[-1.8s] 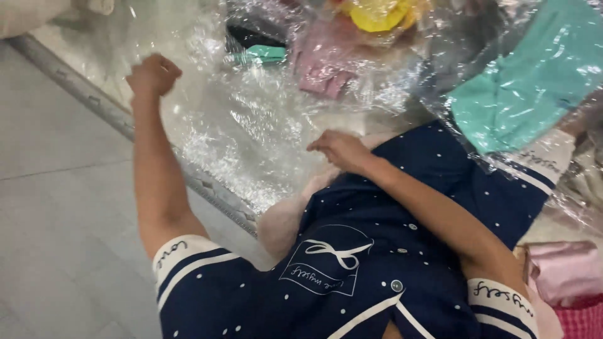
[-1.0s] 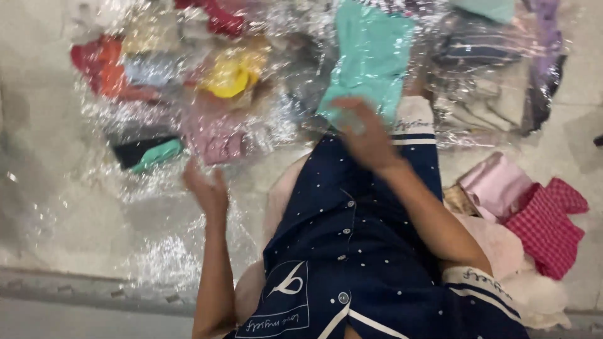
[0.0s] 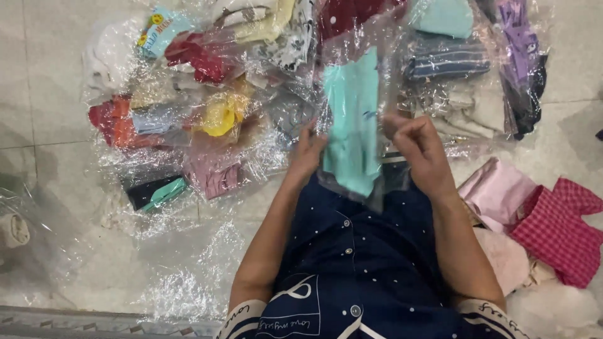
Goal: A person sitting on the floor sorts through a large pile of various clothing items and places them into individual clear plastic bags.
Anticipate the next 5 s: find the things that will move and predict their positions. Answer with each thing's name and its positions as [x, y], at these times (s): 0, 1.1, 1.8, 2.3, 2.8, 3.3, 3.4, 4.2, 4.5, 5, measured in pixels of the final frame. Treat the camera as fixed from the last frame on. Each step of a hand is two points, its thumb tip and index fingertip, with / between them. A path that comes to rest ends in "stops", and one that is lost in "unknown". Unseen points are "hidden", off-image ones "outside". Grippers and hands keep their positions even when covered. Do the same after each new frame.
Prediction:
mint green garment: [351, 122] [323, 148] [325, 159] [357, 156] outside [567, 273] [561, 264] hidden hidden [518, 258]
clear plastic bag: [353, 127] [364, 151] [378, 160] [375, 163] [350, 154] [360, 157] [355, 152] [252, 173] [155, 233] [174, 241]
left hand: [326, 133]/[315, 120] [284, 147]/[297, 131] [292, 160]/[293, 138] [284, 146]/[295, 128] [291, 139]/[294, 120] [293, 143]/[295, 124] [285, 141]/[283, 124] [144, 178]/[155, 169] [53, 211]/[55, 211] [133, 221]/[101, 220]
right hand: [394, 137]/[397, 139] [480, 140]/[448, 136] [344, 168]/[351, 157] [386, 166]/[371, 155] outside [549, 254]/[568, 255] [547, 251]/[560, 252] [315, 123]/[306, 90] [221, 193]/[216, 192] [248, 226]/[240, 230]

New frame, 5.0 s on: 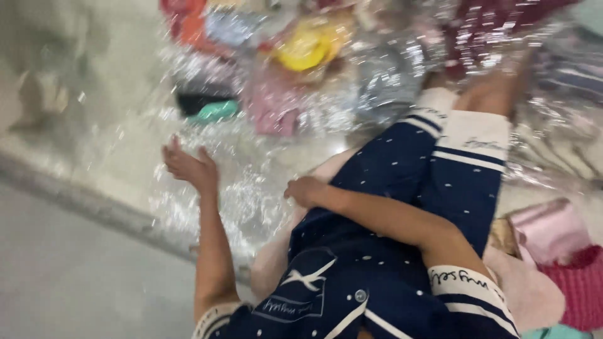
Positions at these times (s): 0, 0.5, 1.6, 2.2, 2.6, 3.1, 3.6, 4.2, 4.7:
cream bear-print garment: outside outside [419, 57] [414, 62] [398, 89] [406, 120] [448, 101] [467, 96] [488, 108]
pale yellow shorts: outside outside [461, 93] [461, 76] [450, 85] [458, 97] [422, 51] [434, 48] [455, 56]
clear plastic bag: hidden outside [415, 69] [413, 81] [397, 100] [418, 136] [501, 141] [521, 143] [526, 152]
clear plastic bag: hidden hidden [462, 97] [460, 84] [452, 88] [464, 102] [434, 48] [442, 45] [464, 54]
left hand: [202, 150]/[175, 137] outside [420, 152]/[411, 137] [396, 83]/[370, 66] [370, 98]/[372, 78] [388, 114]/[399, 97] [402, 106]/[395, 79] [535, 179]/[523, 122] [589, 191]/[582, 185]
right hand: [297, 199]/[286, 200] [356, 177]/[344, 167] [399, 191]/[391, 177] [451, 107]/[464, 85] [500, 123]/[498, 102] [499, 151]/[494, 136] outside outside outside

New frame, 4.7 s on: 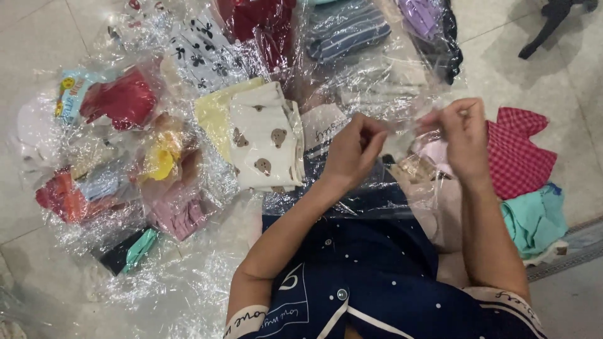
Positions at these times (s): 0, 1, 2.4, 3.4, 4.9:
cream bear-print garment: [266, 137] [268, 150] [564, 186] hidden [547, 197]
pale yellow shorts: [217, 118] [229, 126] [239, 129] [205, 124] [228, 113]
clear plastic bag: [325, 141] [343, 162] [327, 174] [140, 294] [150, 298]
clear plastic bag: [217, 115] [229, 123] [239, 129] [212, 131] [237, 124]
left hand: [387, 136]/[381, 134] [233, 166]/[232, 161] [209, 174]/[209, 159] [63, 303]/[65, 301] [225, 149]/[215, 143]
right hand: [443, 109]/[449, 112] [272, 165]/[286, 140] [564, 193]/[544, 203] [210, 228]/[198, 233] [280, 124]/[286, 88]

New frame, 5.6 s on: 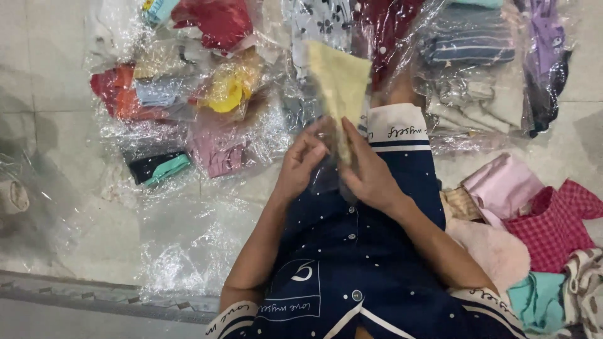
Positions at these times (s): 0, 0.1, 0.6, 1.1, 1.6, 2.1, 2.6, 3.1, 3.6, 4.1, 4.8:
pale yellow shorts: [339, 89] [338, 97] [409, 117] [404, 137] [383, 80] [332, 134] [340, 120] [344, 117] [346, 119] [353, 122] [343, 120]
clear plastic bag: [334, 108] [335, 116] [384, 129] [369, 144] [413, 91] [383, 127] [398, 130] [394, 126] [399, 127] [403, 133] [390, 134]
left hand: [322, 148]/[324, 152] [316, 151]/[319, 155] [318, 174]/[319, 177] [288, 202]/[285, 192] [261, 103]/[215, 85] [313, 137]/[297, 113] [315, 126]/[305, 98] [433, 189]/[425, 137] [469, 192]/[455, 165] [444, 172]/[437, 145] [473, 201]/[471, 164]
right hand: [340, 164]/[346, 117] [362, 153]/[361, 120] [447, 154]/[476, 126] [386, 108]/[402, 68] [404, 139]/[407, 121] [441, 207]/[415, 185] [494, 146]/[503, 140] [518, 159]/[506, 150] [471, 159]/[452, 144] [474, 137]/[450, 117] [446, 145]/[429, 120]

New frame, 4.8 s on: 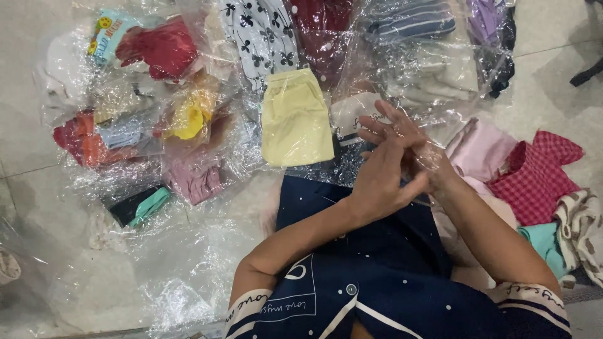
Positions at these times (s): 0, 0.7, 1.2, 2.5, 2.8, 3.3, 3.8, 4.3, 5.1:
pale yellow shorts: [296, 119] [309, 139] [297, 147] [475, 156] [460, 165] stops
white garment with black clover print: [262, 40] [262, 40] [262, 40] [262, 40] [262, 40] [262, 40] [262, 40] [262, 40] [297, 79]
clear plastic bag: [349, 122] [364, 146] [360, 157] [344, 139] [309, 165] [153, 268] [181, 270] stops
clear plastic bag: [262, 40] [262, 40] [262, 40] [262, 40] [262, 40] [262, 40] [262, 40] [262, 40] [297, 84]
left hand: [431, 173]/[421, 138] [460, 227]/[455, 218] [271, 151]/[247, 135] [232, 146]/[238, 147] [205, 165]/[210, 162] [63, 271]/[65, 270] [134, 269]/[100, 278] [220, 243]/[194, 241] [270, 143]/[285, 136]
right hand: [401, 123]/[383, 102] [349, 140]/[356, 114] [302, 145]/[301, 122] [482, 152]/[485, 140] [397, 96]/[404, 52] [239, 195]/[228, 190] [255, 236]/[229, 239] [282, 104]/[270, 85] [333, 109]/[344, 110]

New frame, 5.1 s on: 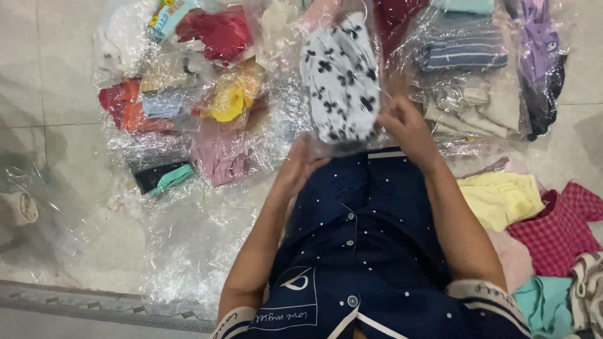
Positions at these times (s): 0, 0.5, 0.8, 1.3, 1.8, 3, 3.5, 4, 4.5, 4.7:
white garment with black clover print: [342, 80] [356, 105] [381, 131] [397, 140] [394, 133] [331, 115] [340, 113] [339, 118] [340, 125] [351, 132]
clear plastic bag: [342, 85] [354, 110] [375, 131] [367, 112] [374, 120] [389, 132] [399, 128] [393, 130] [391, 139] [402, 152]
left hand: [303, 139]/[317, 134] [292, 149]/[315, 122] [292, 161]/[324, 145] [266, 79]/[289, 70] [319, 135]/[303, 126] [301, 124]/[300, 112] [440, 177]/[427, 137] [484, 208]/[452, 164] [475, 204]/[468, 193] [488, 231]/[481, 220]
right hand: [374, 117]/[383, 119] [351, 162]/[353, 156] [424, 136]/[399, 128] [417, 154]/[412, 144] [364, 174]/[340, 164] [499, 147]/[503, 137] [510, 154]/[507, 156] [468, 171]/[449, 147] [457, 171]/[444, 138] [416, 169]/[406, 143]

